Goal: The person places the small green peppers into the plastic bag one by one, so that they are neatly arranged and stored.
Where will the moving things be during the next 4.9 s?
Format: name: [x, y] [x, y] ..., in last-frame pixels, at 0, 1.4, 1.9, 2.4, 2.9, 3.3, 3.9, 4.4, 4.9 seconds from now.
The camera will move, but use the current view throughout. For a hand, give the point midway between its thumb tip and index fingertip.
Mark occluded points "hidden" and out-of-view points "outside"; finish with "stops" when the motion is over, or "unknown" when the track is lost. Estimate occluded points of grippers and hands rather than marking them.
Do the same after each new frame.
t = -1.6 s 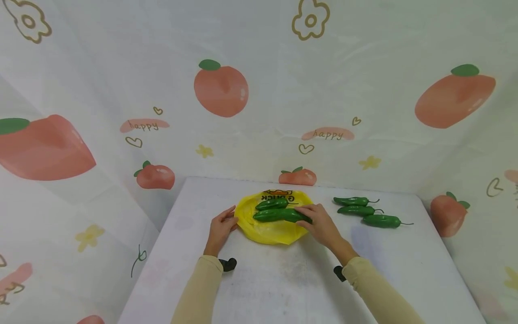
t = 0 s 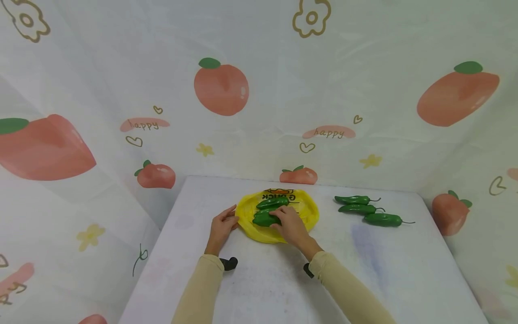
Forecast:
right hand: [267, 222] [269, 219] [278, 216] [290, 214] [299, 215] unknown

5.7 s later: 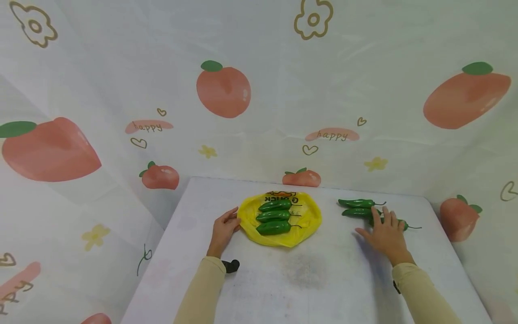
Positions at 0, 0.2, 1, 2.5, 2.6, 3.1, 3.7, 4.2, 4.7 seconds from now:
small green pepper: [389, 224] [389, 224] [386, 223] [381, 224] [380, 224] [370, 218] [356, 216] [350, 214] [339, 213]
right hand: [365, 219] [368, 218] [381, 224] [380, 227] [379, 226] [370, 220] [356, 216] [350, 214] [337, 215]

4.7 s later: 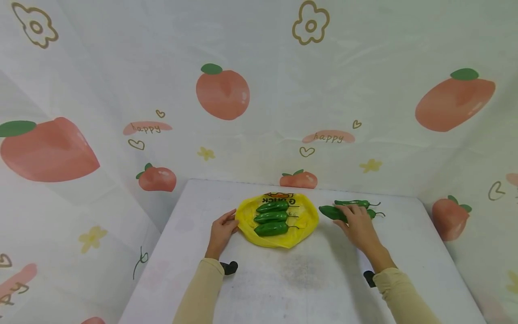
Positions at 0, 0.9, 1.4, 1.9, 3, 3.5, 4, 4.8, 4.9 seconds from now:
small green pepper: [336, 213] [314, 213] [302, 214] [291, 213] [275, 210] [272, 209] stops
right hand: [334, 215] [311, 215] [300, 216] [290, 216] [273, 212] [270, 210] stops

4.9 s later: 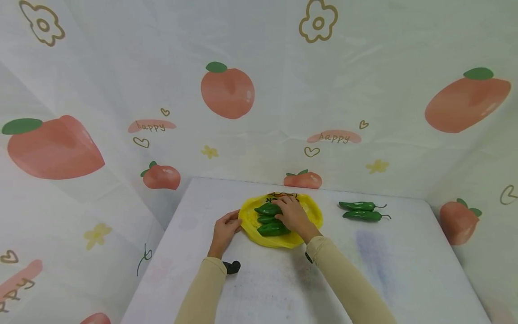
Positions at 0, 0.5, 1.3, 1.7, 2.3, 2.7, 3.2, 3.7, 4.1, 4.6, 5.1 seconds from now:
right hand: [272, 210] [276, 207] [286, 204] [296, 204] [311, 201] [321, 202] [331, 203] [338, 208] [347, 211] [355, 215] [359, 216]

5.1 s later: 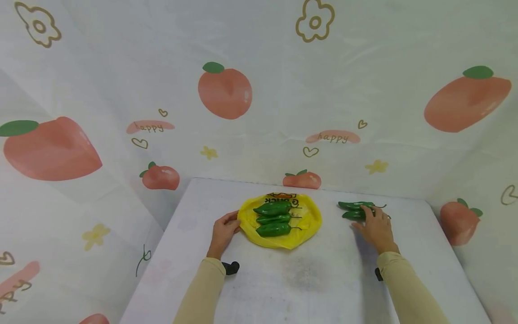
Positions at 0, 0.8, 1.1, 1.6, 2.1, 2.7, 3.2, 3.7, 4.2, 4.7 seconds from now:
small green pepper: [360, 216] [357, 219] [356, 222] [355, 220] [349, 215] [341, 206] [335, 200] [328, 201] [315, 203] [299, 209]
right hand: [358, 217] [358, 221] [356, 224] [355, 222] [350, 218] [343, 203] [338, 199] [328, 202] [315, 204] [299, 212]

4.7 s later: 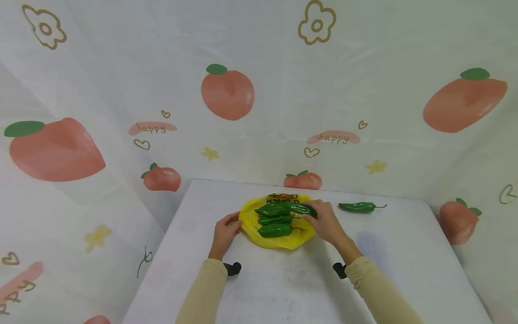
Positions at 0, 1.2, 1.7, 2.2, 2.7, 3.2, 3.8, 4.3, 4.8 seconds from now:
small green pepper: [301, 209] [277, 220] stops
right hand: [300, 212] [278, 223] [273, 224] [270, 224] [271, 223] [274, 222] [281, 218] [290, 216] [302, 217]

